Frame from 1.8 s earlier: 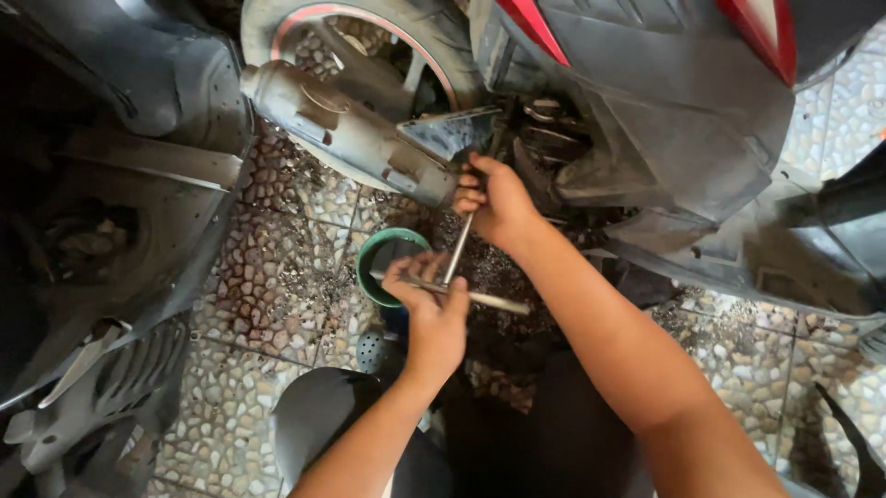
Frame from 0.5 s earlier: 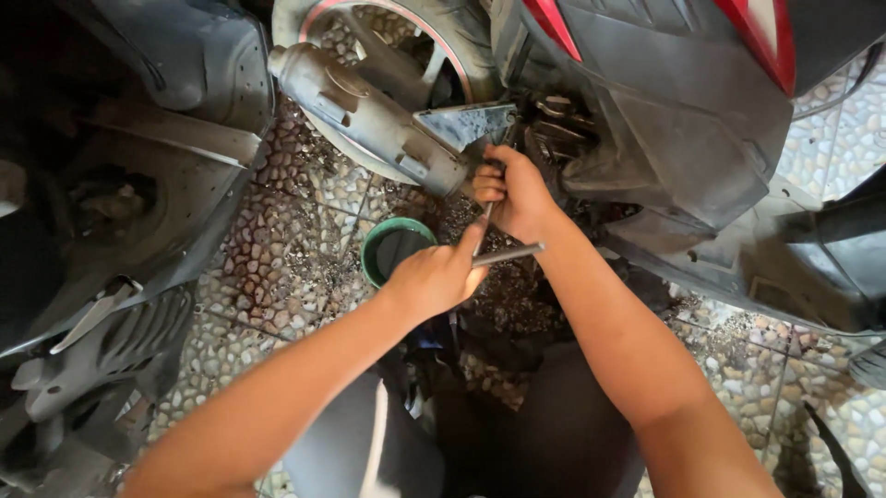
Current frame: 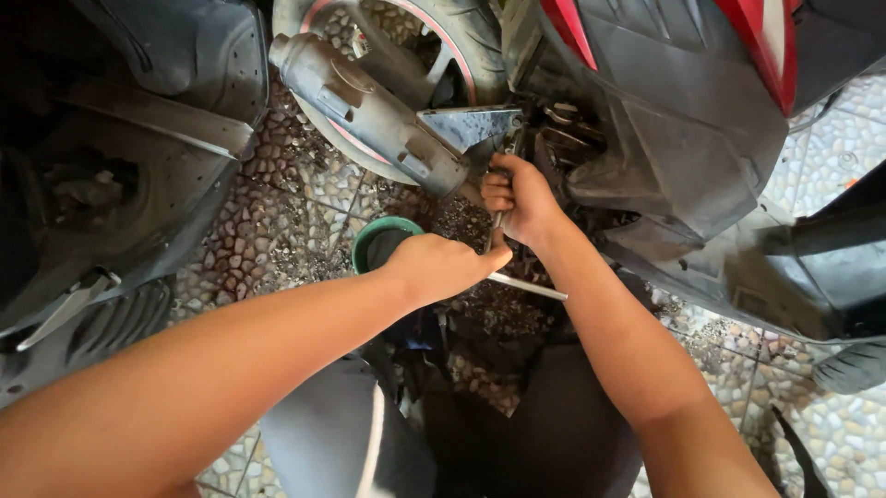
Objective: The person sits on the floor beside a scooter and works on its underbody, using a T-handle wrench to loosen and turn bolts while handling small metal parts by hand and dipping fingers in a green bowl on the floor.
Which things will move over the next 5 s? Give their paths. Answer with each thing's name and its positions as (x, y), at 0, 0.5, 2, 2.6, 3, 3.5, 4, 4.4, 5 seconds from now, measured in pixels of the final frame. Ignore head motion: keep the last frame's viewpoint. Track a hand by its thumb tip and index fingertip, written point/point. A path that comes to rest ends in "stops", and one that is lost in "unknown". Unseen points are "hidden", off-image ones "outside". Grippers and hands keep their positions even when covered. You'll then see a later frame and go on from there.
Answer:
metal T-handle wrench: (496, 225) (494, 234) (478, 212) (484, 212) (472, 198) (485, 206) (490, 205) (490, 209) (482, 221)
left hand: (466, 265)/(500, 240) (510, 279)/(475, 244) (475, 262)/(480, 261) (490, 283)/(470, 287) (422, 233)/(437, 239) (429, 161)/(460, 184) (512, 75)/(505, 83) (516, 85)/(499, 95) (518, 88)/(503, 96)
right hand: (494, 157)/(503, 169) (493, 158)/(497, 167) (490, 176)/(475, 184) (495, 171)/(482, 174) (487, 175)/(477, 169) (493, 177)/(486, 165) (493, 184)/(482, 174) (494, 185)/(483, 178) (500, 182)/(491, 185)

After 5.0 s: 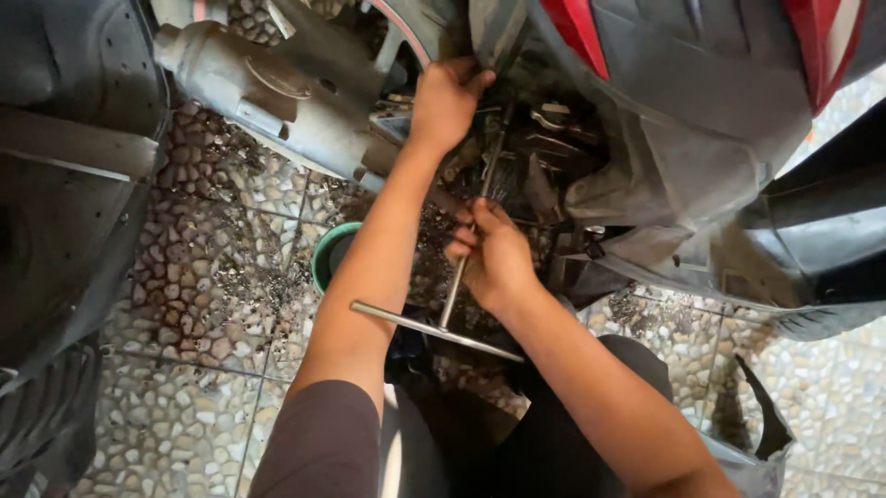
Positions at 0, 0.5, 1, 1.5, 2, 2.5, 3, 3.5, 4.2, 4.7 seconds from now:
metal T-handle wrench: (467, 249) (475, 252) (483, 247) (481, 244) (470, 268) (463, 276) (438, 288) (441, 273) (471, 289) (455, 278)
left hand: (492, 72)/(472, 81) (491, 78)/(472, 88) (487, 81)/(466, 93) (474, 88)/(463, 90) (391, 261)/(402, 258) (450, 365)/(478, 329) (431, 395)/(443, 306) unknown
right hand: (482, 199)/(473, 205) (486, 183)/(483, 197) (500, 168)/(501, 192) (492, 173)/(502, 196) (497, 183)/(502, 214) (481, 197)/(475, 203) (467, 207)/(457, 219) (465, 207)/(451, 218) (485, 206)/(490, 235) (484, 191)/(478, 216)

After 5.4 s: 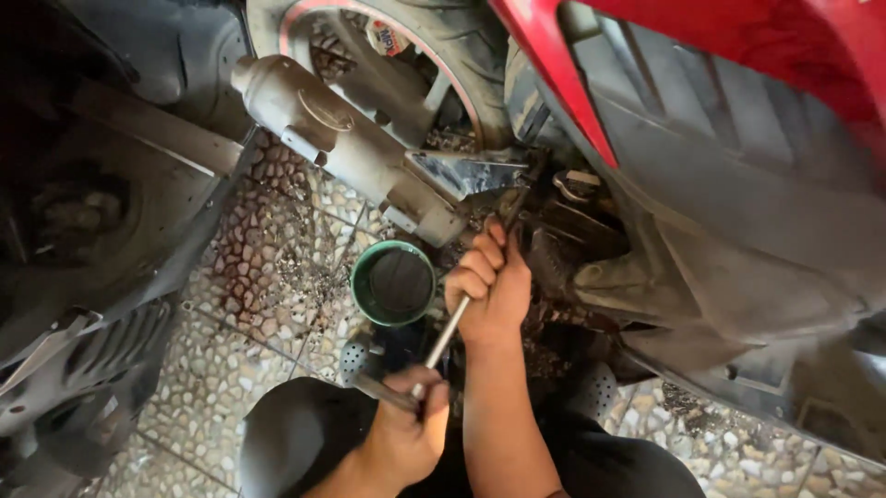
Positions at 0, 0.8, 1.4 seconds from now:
metal T-handle wrench: (464, 302) (467, 290) (494, 256)
left hand: (429, 386)/(416, 370) (380, 377)/(426, 363) (464, 309)/(450, 287)
right hand: (518, 227)/(505, 245) (520, 219)/(509, 233) (550, 184)/(532, 199)

